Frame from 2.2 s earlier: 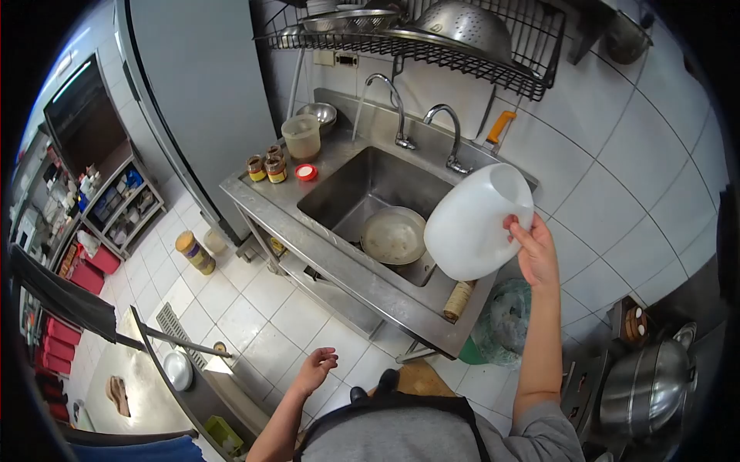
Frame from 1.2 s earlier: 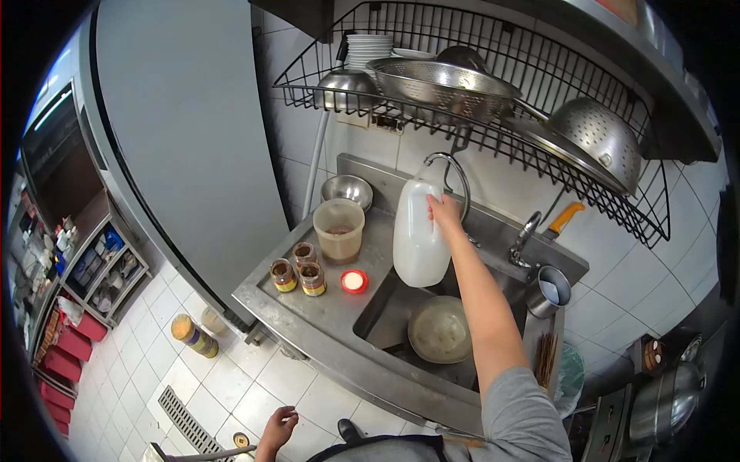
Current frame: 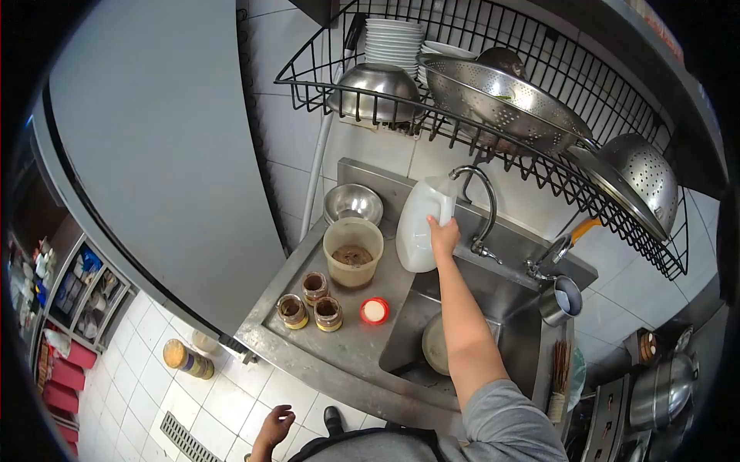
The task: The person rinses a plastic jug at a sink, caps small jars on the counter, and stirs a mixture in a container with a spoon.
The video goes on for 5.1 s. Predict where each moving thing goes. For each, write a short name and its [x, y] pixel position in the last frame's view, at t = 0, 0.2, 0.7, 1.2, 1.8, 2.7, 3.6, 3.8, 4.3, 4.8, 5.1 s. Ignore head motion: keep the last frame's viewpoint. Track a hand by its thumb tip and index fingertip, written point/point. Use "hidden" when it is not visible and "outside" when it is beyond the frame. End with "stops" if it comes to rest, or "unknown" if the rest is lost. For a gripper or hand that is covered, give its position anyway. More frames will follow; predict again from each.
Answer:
left hand: [294, 416]/[289, 408] [278, 415]/[276, 408] [254, 458]/[254, 456] [268, 430]/[267, 427] [266, 445]/[264, 441] stops

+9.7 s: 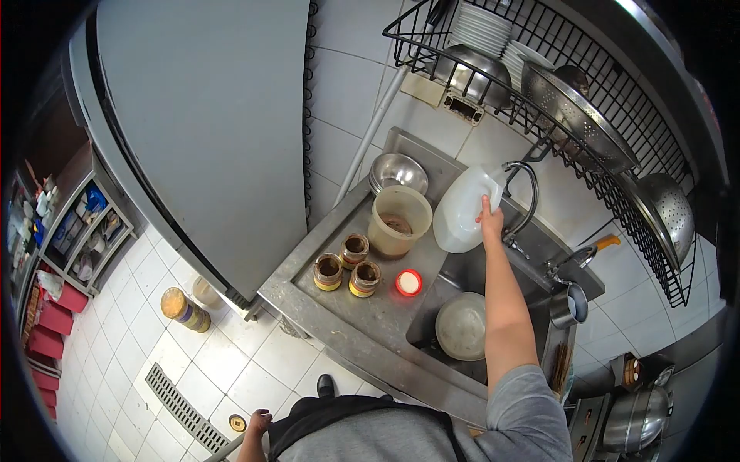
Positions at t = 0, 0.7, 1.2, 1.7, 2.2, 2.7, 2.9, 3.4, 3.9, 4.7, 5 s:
white plastic jug: [467, 209] [465, 209] [465, 209] [471, 225] [460, 305] [441, 307] stops
right hand: [483, 195]/[482, 208] [533, 255]/[527, 262] [533, 226]/[530, 237] [501, 199]/[491, 208] [457, 254]/[451, 250] [406, 262]/[404, 259] [403, 262]/[402, 260] [401, 264]/[403, 261] [406, 260]/[405, 257] [398, 257]/[402, 257] [398, 258]/[402, 257]

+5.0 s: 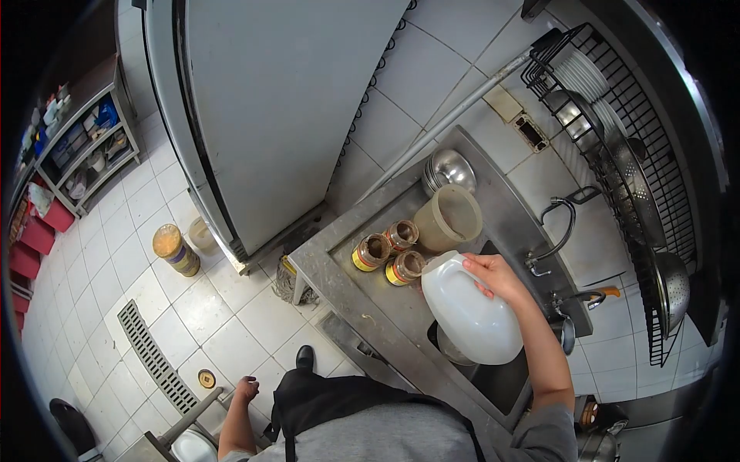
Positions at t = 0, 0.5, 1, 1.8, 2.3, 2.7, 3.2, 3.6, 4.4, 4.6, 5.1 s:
white plastic jug: [471, 310] [467, 296] [456, 291] [455, 291] [457, 289] [459, 288] [456, 285] [489, 276] [500, 215] stops
red jar lid: [438, 281] [438, 281] [438, 281] [438, 281] [438, 281] [438, 281] [438, 281] [438, 281] [438, 281] [444, 275] [458, 277]
left hand: [256, 383]/[254, 379] [257, 381]/[255, 378] [255, 386]/[252, 381] [255, 387]/[252, 383] [255, 386]/[254, 383] [257, 384]/[255, 380] [257, 387]/[254, 383] [257, 385]/[256, 381] [441, 328]/[460, 316] [450, 291]/[453, 281] [457, 289]/[469, 263]
right hand: [465, 262]/[461, 260] [478, 249]/[470, 243] [446, 239]/[442, 235] [435, 241]/[431, 239] [439, 238]/[435, 235] [442, 236]/[436, 234] [443, 234]/[437, 232] [521, 225]/[510, 231] [518, 221]/[531, 219] [492, 276]/[508, 268] [401, 301]/[430, 277]

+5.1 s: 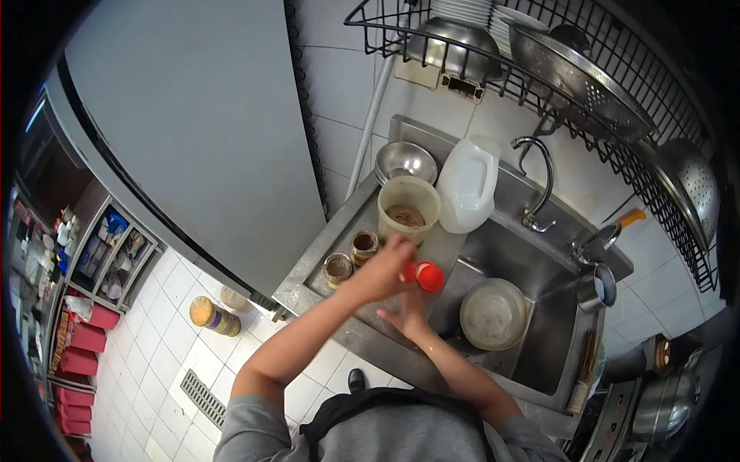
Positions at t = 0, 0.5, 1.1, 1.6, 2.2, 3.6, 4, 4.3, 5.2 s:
small glass jar with yellow label: [384, 281] [388, 283] [463, 296] [498, 304] [508, 304] [513, 314] [519, 310] [518, 320] [523, 321]
red jar lid: [409, 271] [389, 276] [474, 291] [509, 298] [516, 300] [528, 305] [537, 302] [536, 315] [542, 320]
left hand: [413, 284]/[416, 254] [385, 293]/[392, 267] [470, 310]/[486, 280] [519, 310]/[509, 295] [530, 309]/[508, 298] [532, 313]/[526, 296] [532, 306]/[538, 276] [495, 323]/[492, 291] [435, 345]/[433, 321]
right hand: [381, 309]/[400, 278] [377, 293]/[395, 263] [456, 310]/[471, 283] [499, 319]/[514, 292] [514, 320]/[528, 291] [517, 329]/[537, 298] [533, 309]/[544, 292] [529, 309]/[530, 311] [536, 314]/[528, 312]

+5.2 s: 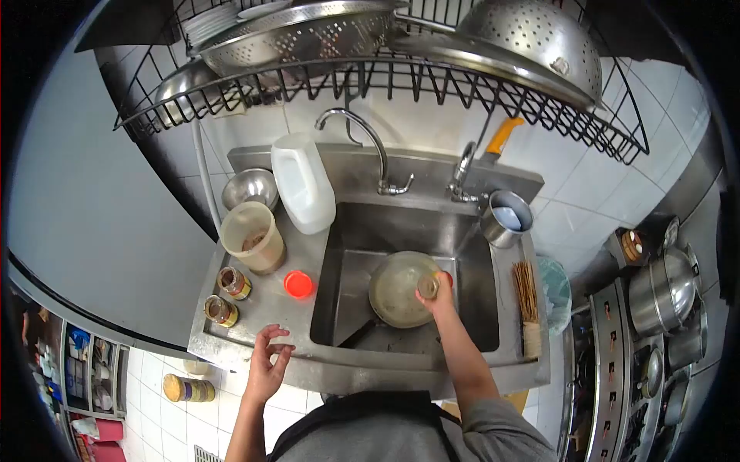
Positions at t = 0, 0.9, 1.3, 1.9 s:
small glass jar with yellow label: [429, 286] [433, 279] [410, 281] hidden
red jar lid: [443, 280] [424, 272] [414, 267] hidden
left hand: [290, 352]/[279, 330] [280, 358]/[271, 336] [266, 366]/[256, 345] [258, 367]/[251, 348]
right hand: [429, 277]/[426, 277] [439, 264]/[434, 262] [413, 269]/[410, 274] [420, 264]/[411, 267]

